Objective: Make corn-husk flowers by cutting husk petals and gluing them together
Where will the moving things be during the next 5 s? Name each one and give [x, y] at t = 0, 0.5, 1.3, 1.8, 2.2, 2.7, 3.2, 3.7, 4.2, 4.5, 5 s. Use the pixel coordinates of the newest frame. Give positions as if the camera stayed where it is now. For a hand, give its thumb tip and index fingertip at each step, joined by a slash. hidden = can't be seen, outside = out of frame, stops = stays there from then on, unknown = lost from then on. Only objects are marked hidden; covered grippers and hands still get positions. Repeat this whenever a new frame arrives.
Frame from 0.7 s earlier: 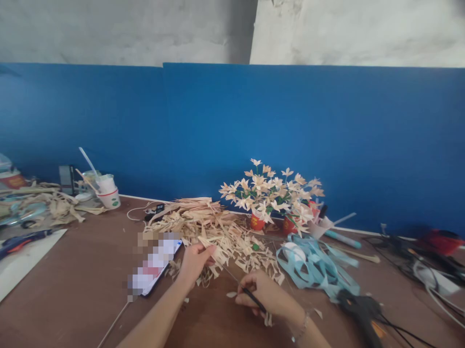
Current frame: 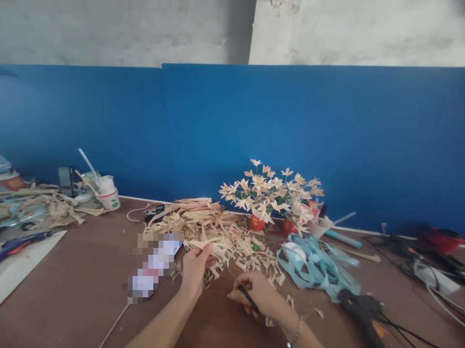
black-handled scissors: [241, 288] [240, 288] [241, 288] [248, 288] [251, 289] [252, 292] [252, 293] [254, 296] [254, 295] [254, 296] [257, 291]
corn husk strip: [206, 247] [206, 250] [208, 251] [207, 248] [212, 250] [215, 256] [217, 258] [218, 259] [219, 259] [219, 260] [219, 256]
small corn husk petal: hidden hidden hidden hidden hidden hidden hidden hidden [223, 279] [224, 281] [223, 308]
left hand: [214, 245]/[212, 253] [216, 247]/[215, 250] [217, 248]/[216, 250] [215, 245]/[214, 249] [222, 253]/[221, 257] [226, 261]/[224, 264] [226, 261]/[226, 264] [228, 264]/[226, 268] [228, 263]/[226, 268] [229, 265]/[227, 269] [225, 257]/[223, 262]
right hand: [229, 296]/[235, 295] [225, 294]/[234, 294] [226, 293]/[234, 294] [241, 299]/[244, 301] [246, 301]/[249, 307] [248, 307]/[250, 311] [248, 308]/[250, 309] [251, 312]/[253, 311] [252, 311]/[253, 310] [252, 311]/[253, 311] [252, 305]/[254, 305]

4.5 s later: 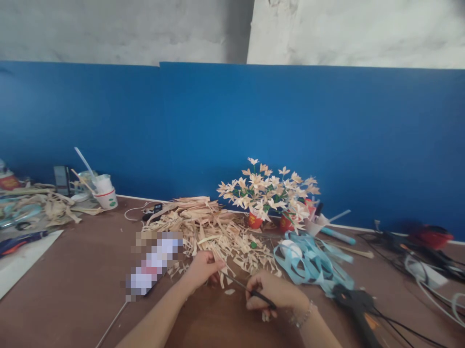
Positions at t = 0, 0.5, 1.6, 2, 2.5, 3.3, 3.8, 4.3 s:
black-handled scissors: [251, 292] [254, 287] [230, 283] [232, 284] [242, 270] [247, 262] [236, 278] [231, 277]
corn husk strip: [217, 258] [217, 254] [210, 255] [209, 255] [221, 266] [226, 261] [214, 251] [212, 249]
small corn husk petal: [222, 278] [221, 304] stops
left hand: [227, 263]/[225, 266] [223, 255]/[221, 259] [219, 251]/[214, 260] [218, 249]/[214, 256] [235, 271]/[226, 272] [232, 261]/[230, 265] [217, 243]/[215, 253] [216, 242]/[213, 251]
right hand: [249, 307]/[250, 307] [249, 301]/[251, 301] [215, 280]/[223, 285] [215, 280]/[226, 288] [225, 277]/[232, 262] [233, 265]/[240, 260] [224, 280]/[227, 282] [221, 280]/[224, 288]

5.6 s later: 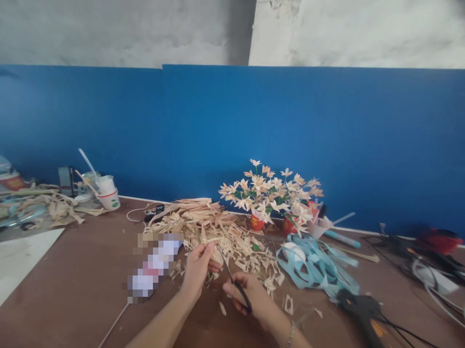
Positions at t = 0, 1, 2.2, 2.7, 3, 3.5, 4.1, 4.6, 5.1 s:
black-handled scissors: [234, 281] [239, 288] [240, 295] [240, 296] [240, 295] [239, 292] stops
left hand: [215, 243]/[217, 245] [219, 246]/[223, 252] [218, 247]/[204, 263] [218, 248]/[207, 264] [218, 247]/[208, 264] [216, 244]/[212, 260] [212, 243]/[214, 246] stops
right hand: [222, 285]/[228, 293] [229, 298]/[236, 300] [229, 308]/[235, 306] [229, 308]/[235, 308] [229, 307]/[236, 306] [228, 303]/[235, 303] [226, 299]/[231, 299] [222, 296]/[228, 298] [229, 301]/[233, 299]

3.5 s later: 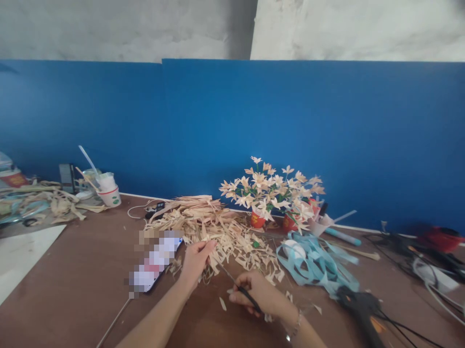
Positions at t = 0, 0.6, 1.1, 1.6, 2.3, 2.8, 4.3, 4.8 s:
black-handled scissors: [239, 288] [237, 286] [235, 285] [237, 287] [245, 267] [243, 267] [248, 289] [254, 293]
corn husk strip: [212, 254] [211, 252] [211, 250] [213, 252] [226, 265] [227, 268] [219, 267] [222, 271]
left hand: [216, 241]/[212, 256] [212, 240]/[214, 243] [213, 242]/[215, 242] [212, 242]/[214, 243] [226, 251]/[229, 260] [228, 253]/[230, 266] [226, 253]/[216, 266] [229, 259]/[218, 272]
right hand: [229, 299]/[235, 299] [226, 295]/[231, 295] [222, 292]/[228, 293] [229, 297]/[233, 295] [230, 269]/[237, 265] [231, 271]/[237, 265] [243, 303]/[245, 308] [250, 309]/[254, 312]

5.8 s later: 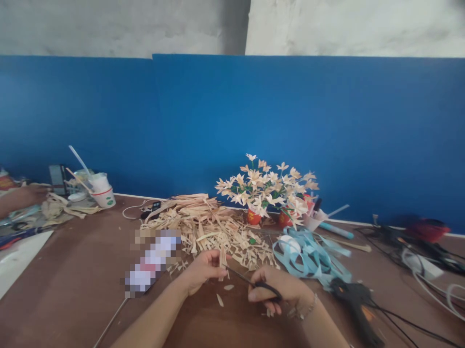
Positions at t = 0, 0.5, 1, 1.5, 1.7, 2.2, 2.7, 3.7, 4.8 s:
black-handled scissors: [254, 284] [256, 287] [254, 287] [254, 287] [253, 287] [253, 288] [260, 293] [244, 264] [234, 274]
corn husk strip: [223, 260] [224, 263] [222, 265] [223, 265] [223, 265] [221, 264] [225, 266] [230, 265] [210, 250]
left hand: [228, 275]/[229, 259] [229, 280]/[231, 264] [230, 281]/[231, 263] [231, 284]/[233, 264] [231, 284]/[233, 263] [232, 286]/[233, 263] [227, 256]/[226, 264] [230, 254]/[233, 255] [216, 242]/[212, 251]
right hand: [249, 299]/[253, 302] [252, 303]/[255, 306] [249, 302]/[251, 305] [254, 304]/[252, 307] [253, 304]/[250, 306] [253, 304]/[250, 305] [262, 308]/[260, 311] [231, 271]/[236, 262] [223, 282]/[226, 277]

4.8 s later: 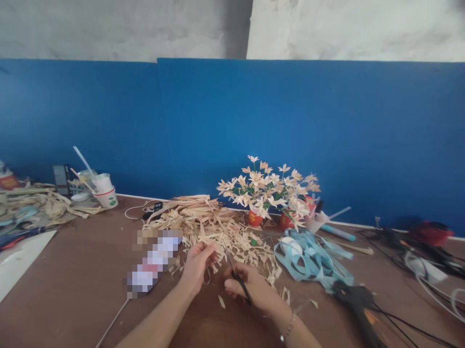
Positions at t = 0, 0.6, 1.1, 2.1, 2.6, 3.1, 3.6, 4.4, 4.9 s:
black-handled scissors: [235, 276] [234, 276] [236, 275] [235, 277] [236, 278] [237, 280] [238, 285] [240, 289] [240, 288]
corn husk strip: [211, 251] [216, 250] [216, 249] [216, 249] [216, 251] [216, 254] [215, 258] [214, 264] [211, 257]
right hand: [225, 283]/[228, 279] [224, 280]/[227, 282] [224, 278]/[229, 284] [224, 281]/[230, 289] [224, 282]/[230, 290] [226, 288]/[231, 293] [228, 295]/[232, 298] [231, 305]/[235, 304] [231, 301]/[235, 301]

